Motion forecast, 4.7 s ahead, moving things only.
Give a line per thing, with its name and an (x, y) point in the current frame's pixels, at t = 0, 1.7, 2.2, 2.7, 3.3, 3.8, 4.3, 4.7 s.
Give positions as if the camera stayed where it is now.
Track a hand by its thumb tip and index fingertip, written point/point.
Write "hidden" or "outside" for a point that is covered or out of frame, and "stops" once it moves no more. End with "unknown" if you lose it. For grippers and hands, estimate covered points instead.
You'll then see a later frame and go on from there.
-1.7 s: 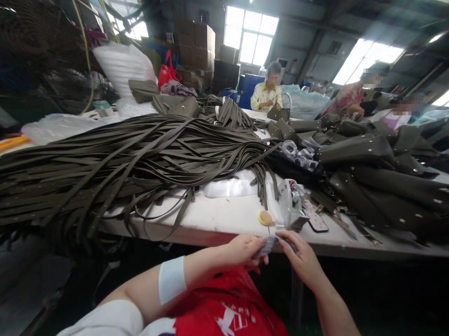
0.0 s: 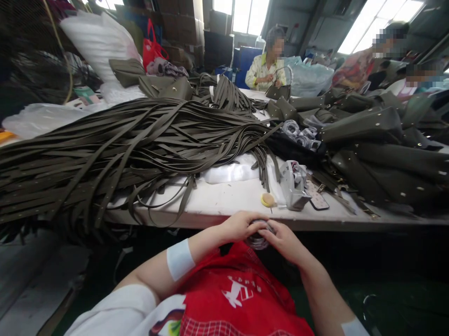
strap in translucent plastic sleeve: (258, 239) hidden hidden (264, 254) (255, 269) (255, 267) (261, 270) (263, 270)
small white paper strip: hidden (343, 189) (341, 192) (353, 197) (274, 268) (271, 265) (263, 258) (270, 260)
right hand: (261, 231)/(258, 229) (347, 192)/(344, 195) (339, 195)/(342, 196) (369, 196)/(367, 197) (289, 263)/(295, 273) (277, 266)/(283, 274) (268, 251)/(268, 258) (262, 245)/(261, 253)

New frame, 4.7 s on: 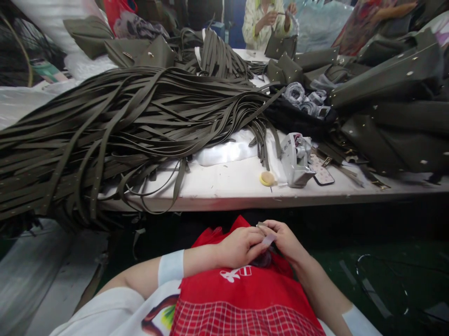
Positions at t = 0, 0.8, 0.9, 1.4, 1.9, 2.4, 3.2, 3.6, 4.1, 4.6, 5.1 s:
strap in translucent plastic sleeve: (261, 250) (256, 244) (256, 243) (258, 249) (252, 238) (253, 240) (254, 233) (255, 236) (256, 230) (253, 230) (254, 221)
small white paper strip: (268, 240) (261, 230) (260, 229) (258, 235) (255, 229) (259, 232) (260, 229) (261, 231) (261, 231) (258, 231) (258, 224)
left hand: (269, 247)/(266, 255) (260, 233)/(259, 237) (260, 234)/(257, 229) (261, 239)/(257, 230) (259, 237)/(258, 232) (263, 226)/(262, 228) (262, 224)/(259, 225) (265, 224)/(260, 226) (266, 224)/(260, 223) (262, 223)/(257, 224) (259, 218)/(256, 217)
right hand: (259, 226)/(259, 233) (266, 223)/(260, 231) (264, 227)/(259, 230) (257, 236)/(263, 235) (262, 237)/(254, 232) (267, 238)/(257, 232) (272, 224)/(268, 227) (332, 195)/(327, 195) (327, 187)/(323, 186) (312, 166)/(309, 171) (305, 180)/(306, 187)

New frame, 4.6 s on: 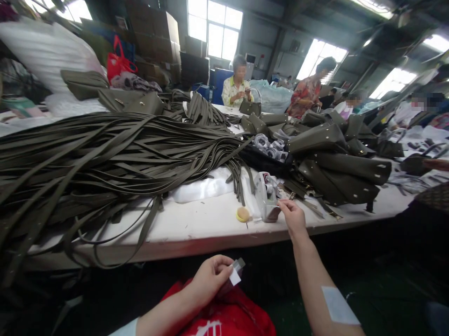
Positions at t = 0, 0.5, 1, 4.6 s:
strap in translucent plastic sleeve: (229, 277) (230, 265) (224, 259) hidden
small white paper strip: (234, 277) (234, 268) (230, 263) hidden
left hand: (238, 266)/(234, 268) (235, 261)/(233, 260) (227, 256)/(227, 251) (175, 210)/(176, 211)
right hand: (280, 202)/(278, 207) (276, 216)/(278, 222) (233, 264)/(235, 275) (232, 257)/(231, 261)

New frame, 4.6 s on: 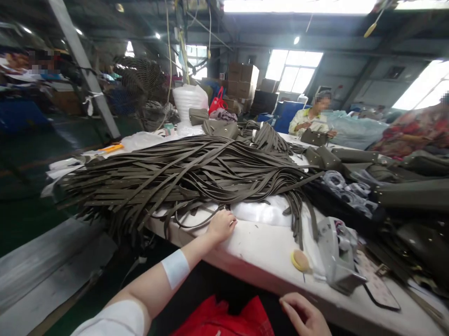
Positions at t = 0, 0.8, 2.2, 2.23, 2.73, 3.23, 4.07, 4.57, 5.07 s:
long translucent plastic sleeve: hidden hidden hidden hidden (254, 230) (252, 257) (266, 282) (232, 300) (198, 319)
left hand: (236, 222)/(235, 224) (244, 230)/(242, 218) (242, 231)/(238, 213) (242, 231)/(238, 213) (240, 232)/(236, 209) (238, 227)/(238, 213) (221, 223)/(227, 220) unknown
right hand: (285, 305)/(281, 309) (293, 264)/(297, 253) (266, 233)/(267, 222) (268, 234)/(267, 223) (261, 240)/(258, 236) (260, 276)/(260, 277) outside unknown

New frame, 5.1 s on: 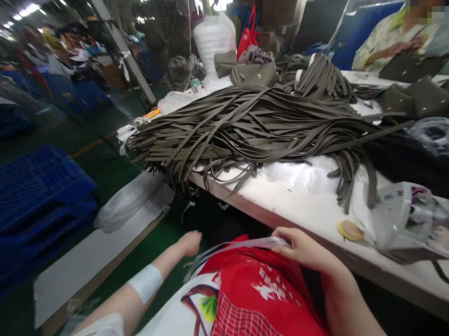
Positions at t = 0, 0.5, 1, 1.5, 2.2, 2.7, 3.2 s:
long translucent plastic sleeve: (235, 245) (281, 239) (272, 243) (296, 240) (292, 227) (281, 223) (270, 224)
left hand: (223, 231)/(222, 226) (270, 249)/(262, 248) (246, 246)/(238, 242) (299, 248)/(290, 257) (288, 238)/(284, 243) (298, 225)/(289, 238) (289, 226)/(278, 229)
right hand: (276, 249)/(274, 247) (304, 265)/(296, 249) (311, 272)/(312, 268) (298, 248)/(297, 240) (311, 217)/(308, 221) (296, 214)/(298, 220) (288, 210)/(290, 216)

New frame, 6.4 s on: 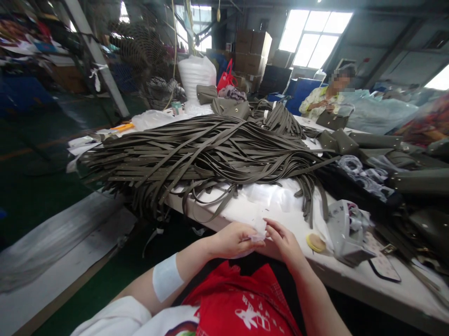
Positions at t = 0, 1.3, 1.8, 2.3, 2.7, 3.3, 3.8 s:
long translucent plastic sleeve: (257, 235) (188, 190) (189, 188) (231, 218) (236, 261) (232, 254) (232, 245)
olive leather strap: hidden hidden (207, 144) (256, 173) (260, 213) (268, 221) (274, 220)
left hand: (264, 243)/(256, 254) (199, 156)/(205, 155) (209, 154)/(204, 153) (241, 196)/(241, 208) (250, 244)/(244, 264) (244, 259)/(235, 275) (233, 250)/(232, 262)

